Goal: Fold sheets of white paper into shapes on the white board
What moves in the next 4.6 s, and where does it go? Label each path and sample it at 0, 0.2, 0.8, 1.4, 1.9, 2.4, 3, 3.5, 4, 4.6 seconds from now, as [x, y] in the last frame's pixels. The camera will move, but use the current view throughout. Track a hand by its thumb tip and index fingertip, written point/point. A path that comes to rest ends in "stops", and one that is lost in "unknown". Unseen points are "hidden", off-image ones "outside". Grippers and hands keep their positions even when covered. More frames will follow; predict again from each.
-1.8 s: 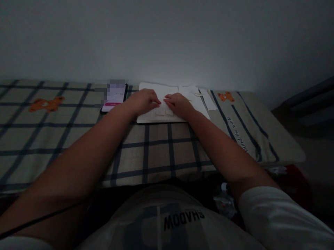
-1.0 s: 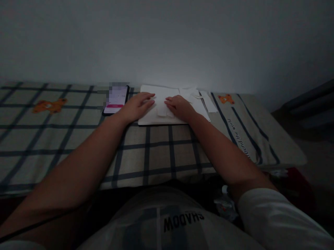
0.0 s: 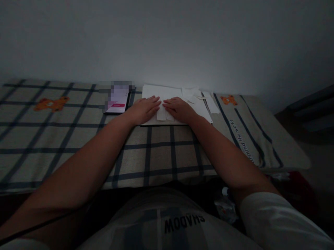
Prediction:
right hand: [166, 108]/[161, 107] [166, 107]/[162, 107] [167, 108]/[165, 106] [167, 108]/[165, 107] [167, 109]/[165, 106] [167, 114]/[165, 105] stops

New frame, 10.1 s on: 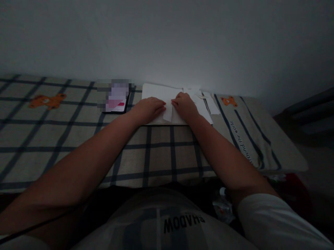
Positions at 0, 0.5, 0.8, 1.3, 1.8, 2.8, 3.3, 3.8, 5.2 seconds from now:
right hand: [173, 101]/[172, 103] [171, 111]/[171, 106] [169, 113]/[170, 105] [169, 112]/[165, 109] [167, 111]/[165, 111] [170, 108]/[167, 108] [168, 111]/[166, 108] [170, 109]/[166, 107] [166, 111]/[165, 110]

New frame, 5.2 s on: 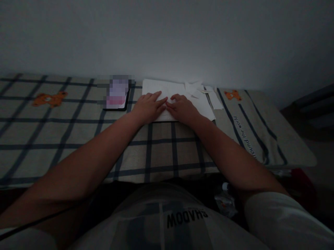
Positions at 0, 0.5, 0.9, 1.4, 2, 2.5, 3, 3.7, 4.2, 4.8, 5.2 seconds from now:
white paper sheet folded into a strip: [167, 106] [168, 106] [167, 107] [168, 107] [167, 107] [165, 105] [165, 105] [164, 103] [164, 100] [163, 95] [162, 96]
left hand: [164, 107]/[167, 98] [165, 106]/[166, 99] [165, 107]/[166, 99] [166, 109]/[167, 99] [168, 112]/[168, 100] [168, 108]/[165, 95] [163, 108]/[160, 88] [163, 111]/[160, 90] [156, 104]/[159, 75] [161, 95]/[153, 100] [163, 97]/[158, 105]
right hand: [167, 107]/[166, 106] [172, 110]/[170, 111] [168, 110]/[168, 112] [171, 104]/[167, 99] [167, 108]/[166, 97] [167, 107]/[165, 97] [169, 107]/[170, 92] [166, 109]/[165, 86] [167, 103]/[169, 86] [170, 96]/[173, 95] [164, 101]/[169, 95]

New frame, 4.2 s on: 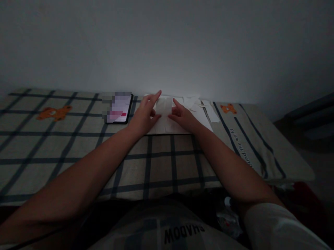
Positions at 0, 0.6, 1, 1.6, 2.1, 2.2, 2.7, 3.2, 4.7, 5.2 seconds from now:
white paper sheet folded into a strip: [164, 113] [163, 110] [163, 110] [164, 111] [165, 109] [165, 110] [169, 120] [171, 120] [168, 121] [168, 118]
left hand: [157, 117]/[160, 92] [161, 110]/[154, 114] [163, 112]/[158, 119] [163, 113]/[161, 117] [162, 112]/[159, 109] [163, 110]/[160, 109] [167, 117]/[165, 120] [168, 119]/[167, 123] [163, 123]/[163, 124] [166, 119]/[164, 122]
right hand: [167, 116]/[169, 101] [169, 111]/[173, 109] [164, 115]/[169, 109] [171, 108]/[164, 112] [164, 115]/[163, 115] [163, 116]/[164, 116] [170, 106]/[172, 112] [171, 107]/[177, 111] [174, 112]/[177, 115] [174, 103]/[180, 108]

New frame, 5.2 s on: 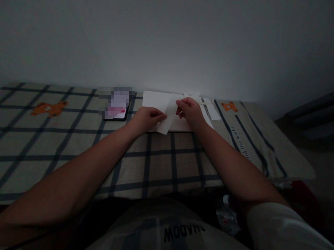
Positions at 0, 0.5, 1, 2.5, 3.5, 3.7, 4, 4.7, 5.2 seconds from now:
white paper sheet folded into a strip: [168, 115] [167, 108] [169, 103] [158, 97] [160, 99] [160, 102] [164, 109] [165, 118] [164, 122]
left hand: [166, 117]/[163, 120] [164, 112]/[163, 115] [164, 113]/[162, 116] [160, 104]/[157, 109] [164, 108]/[161, 112] [161, 105]/[158, 110] [164, 110]/[160, 115] [165, 112]/[163, 115] [164, 111]/[162, 113]
right hand: [175, 100]/[180, 105] [166, 109]/[170, 116] [168, 107]/[171, 114] [164, 115]/[167, 119] [166, 110]/[170, 112] [165, 113]/[170, 116] [166, 110]/[169, 115] stops

